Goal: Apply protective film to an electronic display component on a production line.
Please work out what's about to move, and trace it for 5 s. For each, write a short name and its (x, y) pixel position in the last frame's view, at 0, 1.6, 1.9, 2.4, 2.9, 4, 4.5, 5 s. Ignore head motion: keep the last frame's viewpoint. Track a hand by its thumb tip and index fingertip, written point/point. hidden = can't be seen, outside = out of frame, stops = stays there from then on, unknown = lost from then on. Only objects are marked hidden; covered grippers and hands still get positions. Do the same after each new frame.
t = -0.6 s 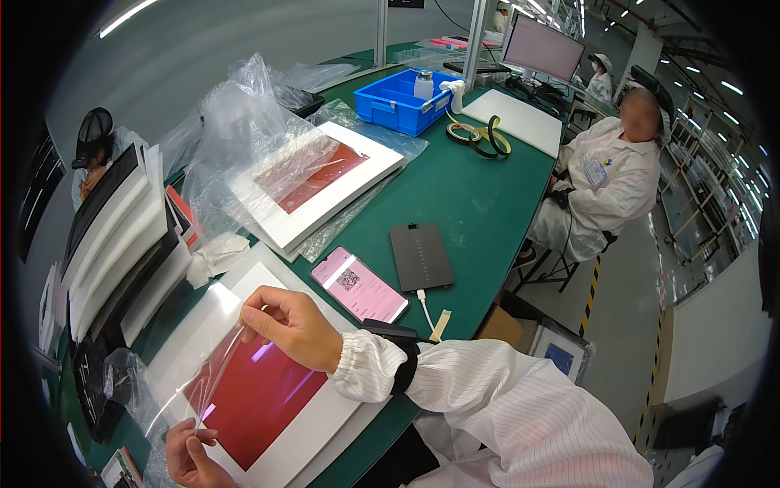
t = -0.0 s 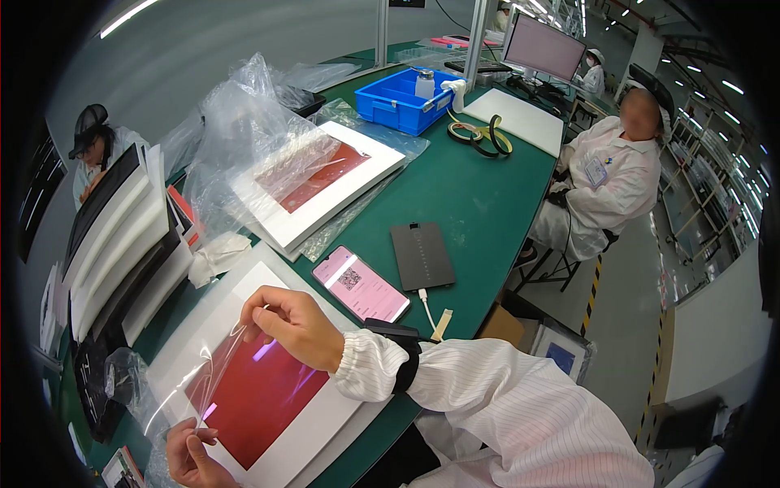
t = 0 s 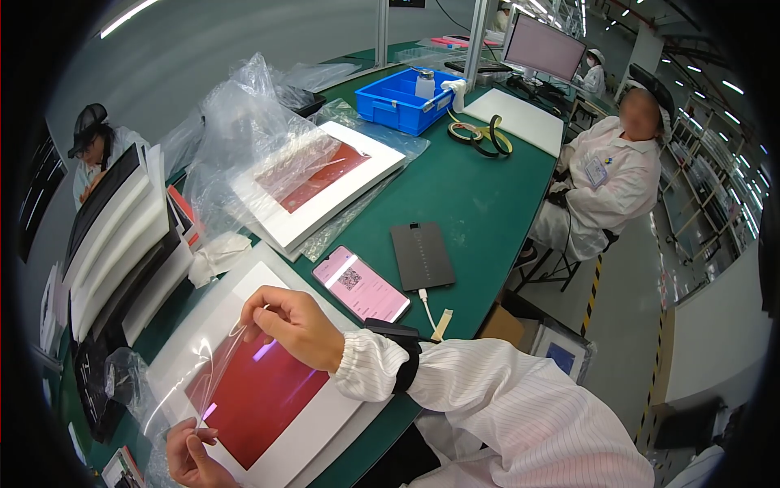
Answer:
left hand: (186, 436)/(190, 426) (166, 436)/(176, 426) (165, 434)/(182, 429) (165, 431)/(173, 423) (163, 431)/(167, 418) (166, 429)/(164, 418) (165, 427)/(161, 418) (164, 428)/(155, 421)
right hand: (256, 316)/(249, 324) (246, 316)/(246, 318) (248, 315)/(250, 319) (247, 314)/(246, 314) (246, 316)/(247, 313) (244, 321)/(257, 310) (245, 321)/(254, 292) (244, 313)/(248, 298)

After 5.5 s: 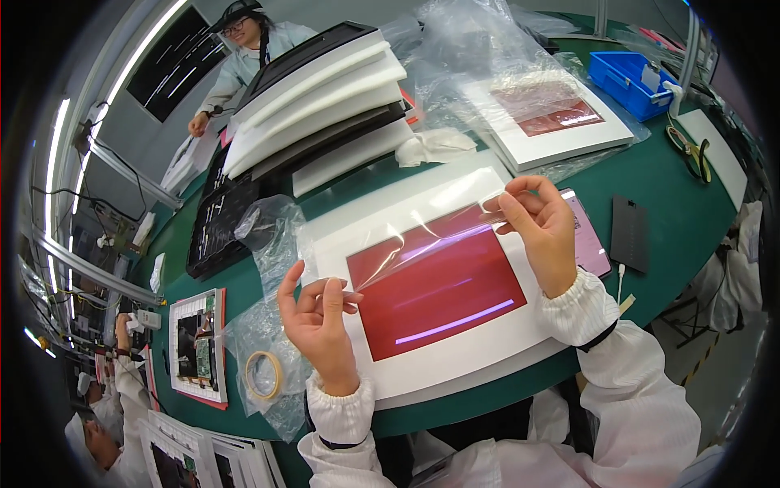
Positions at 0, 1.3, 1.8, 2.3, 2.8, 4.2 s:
clear protective film sheet: (420, 232) (411, 249) (423, 265) (435, 281) (434, 282) (400, 247)
left hand: (334, 283)/(305, 265) (346, 284)/(325, 269) (357, 288)/(352, 275) (380, 296)/(372, 283) (397, 301)/(392, 303) (344, 280)/(336, 273)
right hand: (506, 197)/(508, 188) (491, 226)/(491, 213) (495, 230)/(487, 230) (494, 241)/(481, 237) (488, 238)/(493, 242) (497, 221)/(499, 207)

